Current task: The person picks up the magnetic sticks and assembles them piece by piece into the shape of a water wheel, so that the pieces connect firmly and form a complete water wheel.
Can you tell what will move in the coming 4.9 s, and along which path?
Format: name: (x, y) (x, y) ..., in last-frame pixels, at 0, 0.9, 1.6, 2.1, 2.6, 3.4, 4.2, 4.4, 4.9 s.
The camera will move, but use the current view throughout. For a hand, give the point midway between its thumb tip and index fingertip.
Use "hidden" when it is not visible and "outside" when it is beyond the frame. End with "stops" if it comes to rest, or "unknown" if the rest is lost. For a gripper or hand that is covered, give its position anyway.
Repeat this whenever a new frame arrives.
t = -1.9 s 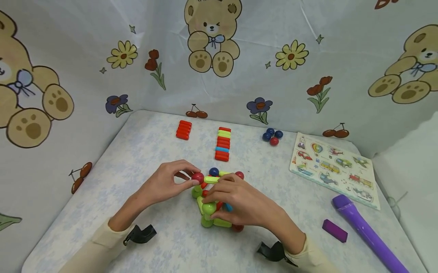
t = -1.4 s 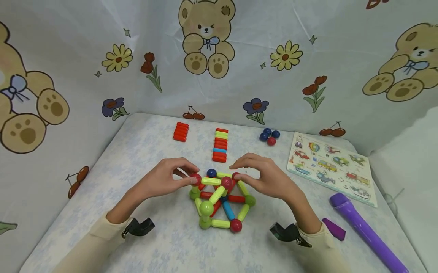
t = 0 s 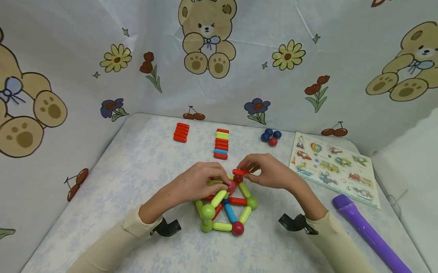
red magnetic stick: (241, 172) (243, 187) stops
red magnetic stick: (220, 156) (220, 156) (221, 160) (246, 164) (255, 195) stops
red magnetic ball: (272, 142) (272, 142) (272, 142) (272, 142) (272, 142) (272, 142) (271, 157) (268, 164) (260, 187)
right hand: (244, 174) (242, 168) (223, 163) (247, 165) (257, 198) (273, 162) (271, 157) (269, 165) (262, 188)

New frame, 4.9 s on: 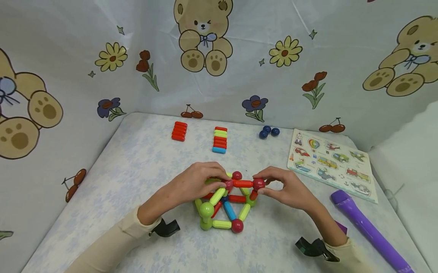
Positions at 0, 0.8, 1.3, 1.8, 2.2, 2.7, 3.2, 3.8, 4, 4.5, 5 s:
light blue magnetic stick: (218, 150) (218, 150) (217, 150) (235, 156) (261, 159) (242, 198) (237, 198) stops
red magnetic stick: (220, 146) (220, 146) (220, 146) (220, 146) (220, 146) (220, 146) (220, 146) (220, 146) (218, 146) (231, 156) (260, 160)
right hand: (260, 186) (256, 174) (226, 155) (239, 158) (264, 160) (243, 203) (237, 200) (234, 151) (226, 151) (233, 157) (262, 163)

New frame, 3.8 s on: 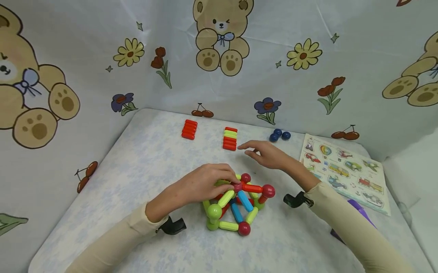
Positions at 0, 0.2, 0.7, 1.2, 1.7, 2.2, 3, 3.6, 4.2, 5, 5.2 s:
red magnetic stick: (229, 148) (229, 147) (242, 158) (275, 164) (254, 222) (249, 222) stops
dark blue magnetic ball: (274, 137) (274, 137) (274, 137) (274, 137) (274, 137) (274, 137) (274, 137) (270, 146) (279, 169) (257, 216) (255, 218)
right hand: (245, 152) (236, 152) (243, 159) (275, 168) (258, 223) (256, 223) (282, 140) (272, 146) (283, 173) (260, 219) (259, 221)

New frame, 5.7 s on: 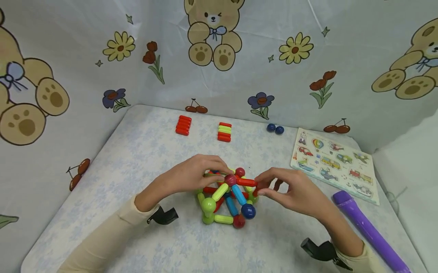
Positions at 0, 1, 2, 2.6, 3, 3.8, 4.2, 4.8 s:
red magnetic stick: (182, 133) (178, 138) (200, 182) (205, 193) (207, 190) (210, 187) stops
red magnetic stick: (183, 129) (183, 129) (183, 129) (183, 129) (183, 129) (183, 130) (179, 140) (211, 164)
left hand: (229, 178) (181, 139) (198, 185) (205, 195) (205, 194) (185, 132) (182, 143) (215, 171)

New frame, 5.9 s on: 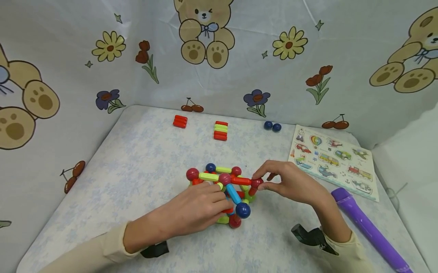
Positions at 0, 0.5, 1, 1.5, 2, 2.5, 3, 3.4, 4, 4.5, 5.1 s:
red magnetic stick: (179, 125) (179, 125) (180, 125) (180, 125) (186, 130) (211, 157) (251, 199) stops
left hand: (231, 215) (231, 216) (206, 148) (182, 129) (190, 134) (251, 179) (256, 199) (254, 206) (249, 220) (251, 221) (244, 220)
right hand: (258, 185) (248, 194) (251, 191) (256, 188) (259, 186) (262, 187) (263, 187) (262, 187) (262, 189) (258, 190) (253, 202)

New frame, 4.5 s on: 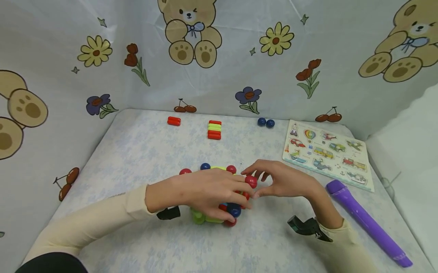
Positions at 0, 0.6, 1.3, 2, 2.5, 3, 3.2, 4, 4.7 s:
magnetic stick-and-ball wheel structure: (220, 199) (219, 194) (218, 194) (218, 193) (217, 193) (220, 181) (220, 174) (222, 169) (223, 165)
red magnetic stick: (234, 179) (234, 179) (234, 179) (234, 179) (233, 179) (235, 167) (234, 160) (237, 158) (239, 161)
red magnetic ball: (250, 181) (251, 182) (250, 181) (251, 181) (251, 182) (252, 169) (251, 162) (254, 160) (256, 164)
light blue magnetic stick: (226, 195) (226, 195) (226, 195) (226, 195) (223, 191) (224, 178) (224, 172) (226, 170) (227, 175)
dark blue magnetic ball: (234, 210) (233, 211) (233, 210) (233, 210) (233, 209) (233, 195) (234, 186) (235, 185) (236, 190)
red magnetic stick: (189, 189) (189, 189) (189, 189) (189, 189) (185, 185) (187, 174) (187, 167) (190, 165) (190, 170)
red magnetic stick: (222, 209) (222, 209) (222, 209) (222, 209) (213, 206) (215, 192) (215, 184) (217, 182) (217, 188)
red magnetic stick: (246, 198) (243, 197) (242, 195) (242, 195) (241, 194) (242, 181) (242, 174) (244, 172) (245, 177)
left hand: (244, 218) (237, 218) (221, 166) (205, 147) (191, 188) (201, 178) (202, 172) (201, 164) (200, 162)
right hand: (251, 187) (246, 199) (247, 193) (248, 185) (243, 193) (242, 182) (241, 176) (247, 171) (248, 168)

